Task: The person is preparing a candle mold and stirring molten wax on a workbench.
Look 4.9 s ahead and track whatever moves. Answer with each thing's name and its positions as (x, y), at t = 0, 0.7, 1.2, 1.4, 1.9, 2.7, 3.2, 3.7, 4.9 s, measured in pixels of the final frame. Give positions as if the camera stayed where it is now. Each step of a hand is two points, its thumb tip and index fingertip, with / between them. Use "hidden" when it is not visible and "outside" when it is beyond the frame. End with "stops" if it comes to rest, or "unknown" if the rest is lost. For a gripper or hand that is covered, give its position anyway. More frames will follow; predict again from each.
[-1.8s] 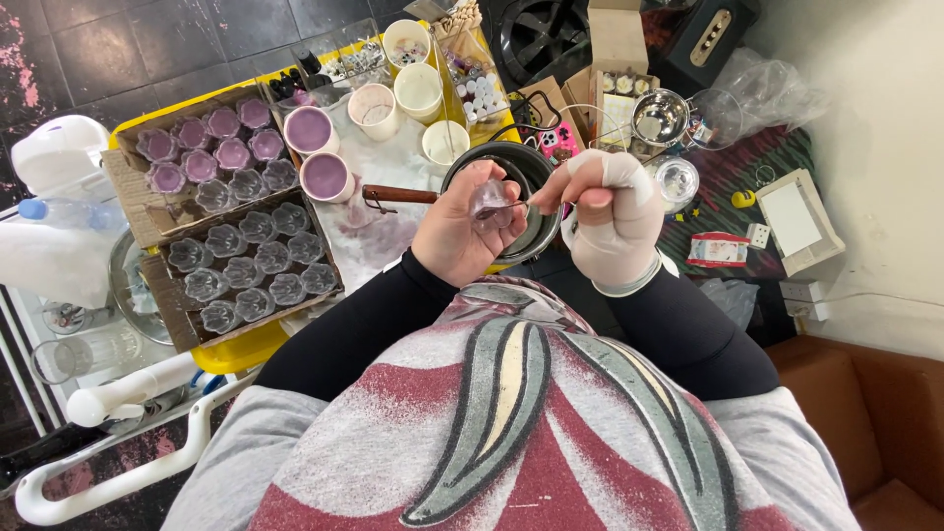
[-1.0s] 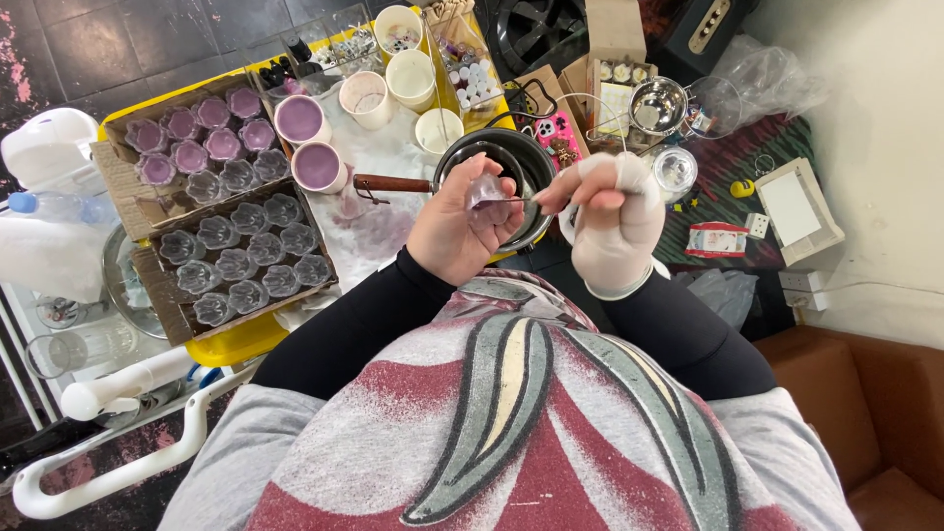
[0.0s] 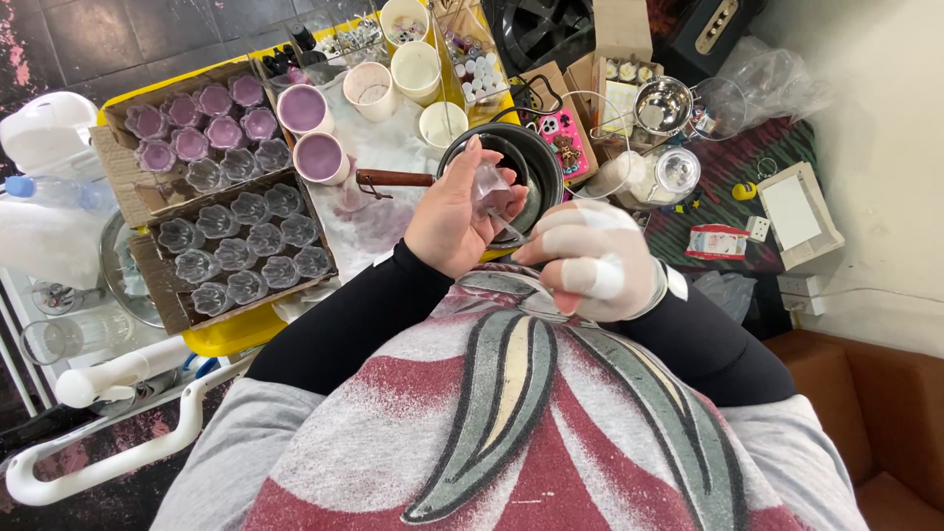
thin metal tool: (512, 230) (524, 226) (533, 216) (534, 214) (550, 204) (513, 211) (516, 189) (524, 184) (542, 194)
left hand: (466, 143)/(493, 160) (460, 141)/(490, 151) (456, 139)/(486, 146) (456, 139)/(485, 146) (455, 138)/(484, 143) (459, 138)/(488, 141) (482, 152)/(498, 156) (483, 155)/(500, 161) (486, 159)/(504, 162)
right hand: (542, 318)/(549, 278) (574, 305)/(571, 270) (610, 275)/(589, 244) (598, 271)/(590, 242) (661, 222)/(631, 207) (523, 294)/(536, 257) (560, 211)/(555, 199) (603, 149)/(582, 148) (650, 163)/(615, 167)

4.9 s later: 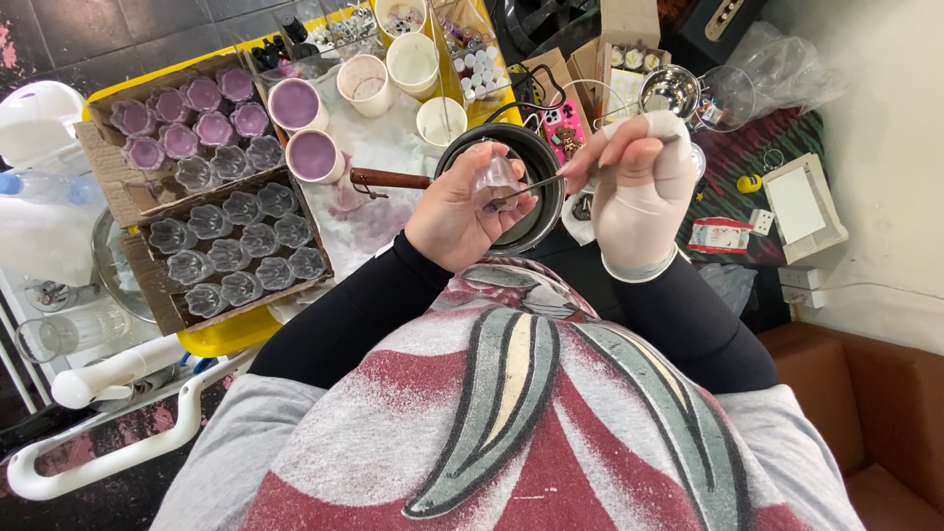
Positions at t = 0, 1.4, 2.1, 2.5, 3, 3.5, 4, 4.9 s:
thin metal tool: (540, 184) (531, 188) (518, 194) (521, 212) (520, 220) (520, 214) (516, 214) (521, 206)
left hand: (483, 149)/(502, 152) (466, 135)/(488, 142) (467, 135)/(490, 141) (464, 136)/(485, 142) (464, 137)/(483, 143) (465, 139)/(484, 146) (458, 139)/(479, 147) (456, 145)/(477, 150)
right hand: (650, 151)/(614, 156) (598, 252)/(578, 218) (563, 250)/(560, 219) (580, 264)/(570, 230) (559, 262)/(564, 241) (570, 277)/(565, 247) (561, 261)/(559, 236) (592, 267)/(572, 232)

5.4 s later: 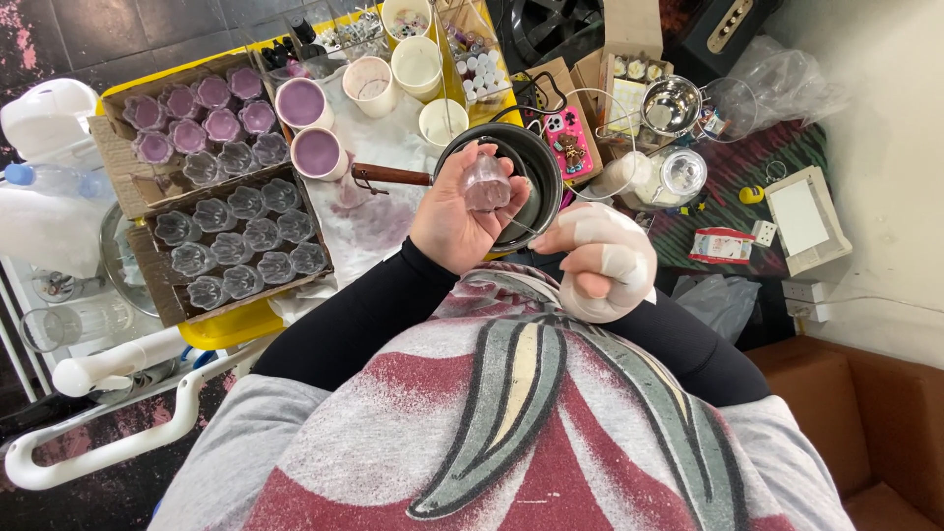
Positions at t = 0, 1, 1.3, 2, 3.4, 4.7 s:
thin metal tool: (524, 227) (539, 209) (504, 211) (505, 225) (504, 204) (503, 209)
left hand: (468, 147)/(487, 152) (467, 147)/(499, 141) (468, 143)/(494, 146) (462, 146)/(487, 147) (449, 142)/(473, 142) (457, 144)/(487, 146)
right hand: (569, 285)/(567, 265) (572, 278)/(572, 246) (523, 293)/(528, 254) (549, 313)/(543, 266) (560, 266)/(549, 235) (527, 301)/(535, 259)

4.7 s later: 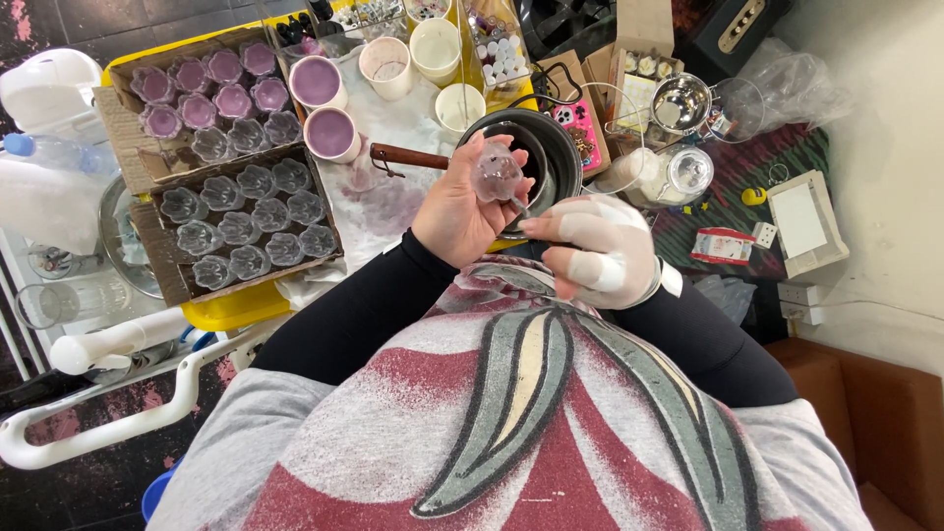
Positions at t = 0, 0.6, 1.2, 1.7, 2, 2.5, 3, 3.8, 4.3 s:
thin metal tool: (521, 205) (521, 203) (524, 203) (537, 203) (533, 207) (533, 211) (532, 216) (537, 216) (557, 210)
right hand: (542, 300)/(551, 257) (544, 291)/(551, 249) (549, 282)/(554, 241) (577, 282)/(571, 238) (572, 284)/(566, 243) (570, 292)/(568, 246) (569, 307)/(566, 263) (611, 283)/(587, 248) (663, 276)/(625, 242)

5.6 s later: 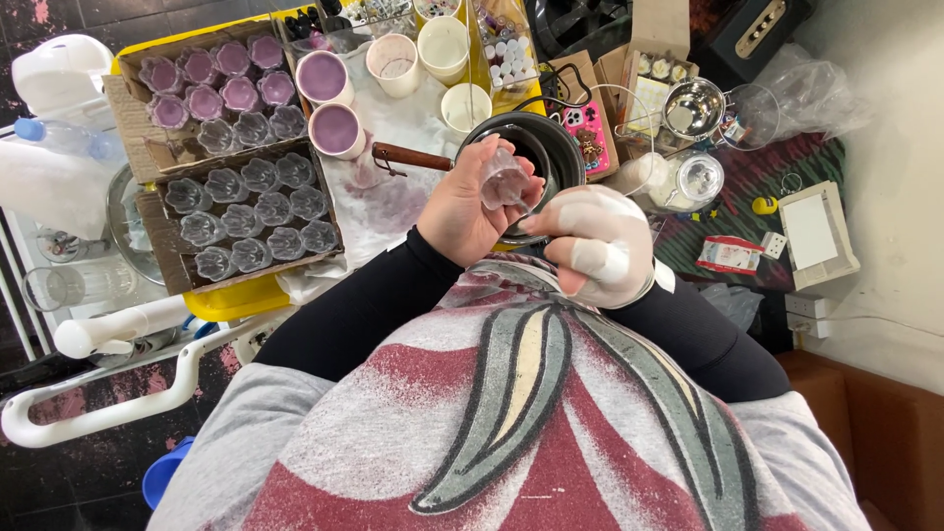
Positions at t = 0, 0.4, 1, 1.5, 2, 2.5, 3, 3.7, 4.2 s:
thin metal tool: (525, 208) (520, 213) (530, 198) (529, 199) (545, 208) (533, 214) (544, 210) (549, 200) (518, 207)
left hand: (488, 140)/(504, 150) (483, 138)/(505, 151) (482, 139)/(506, 152) (481, 138)/(500, 148) (469, 139)/(491, 146) (468, 139)/(487, 147) (474, 139)/(495, 149) (470, 125)/(504, 133) (471, 122)/(504, 149)
right hand: (551, 299)/(554, 251) (540, 316)/(546, 263) (563, 290)/(565, 245) (581, 277)/(574, 239) (652, 266)/(607, 242) (624, 273)/(593, 242) (641, 225)/(604, 221) (599, 260)/(591, 234) (546, 290)/(545, 246)

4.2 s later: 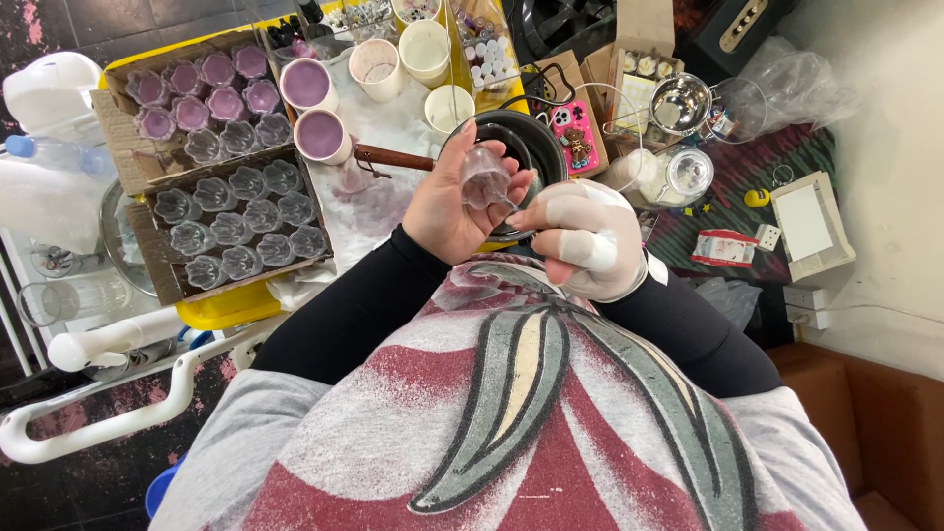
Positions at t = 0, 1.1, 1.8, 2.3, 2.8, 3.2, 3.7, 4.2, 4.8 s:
clear flower-shaped candle mold: (484, 178) (496, 182) (502, 186) (499, 183) (498, 184) (506, 196) (495, 178) (499, 171) (495, 186)
thin metal tool: (509, 207) (527, 196) (539, 202) (541, 201) (536, 205) (549, 200) (596, 181) (581, 193) (528, 201)
left hand: (461, 125)/(495, 151) (454, 129)/(504, 154) (462, 133)/(510, 160) (460, 131)/(509, 159) (474, 129)/(509, 161) (492, 142)/(522, 178) (461, 123)/(513, 152) (484, 129)/(512, 142) (485, 137)/(509, 159)
right hand: (539, 288)/(538, 245) (555, 282)/(558, 234) (583, 260)/(569, 228) (607, 254)/(586, 225) (628, 245)/(593, 226) (657, 193)/(614, 187) (763, 161)/(696, 166) (716, 235)/(654, 222) (591, 241)/(571, 222)

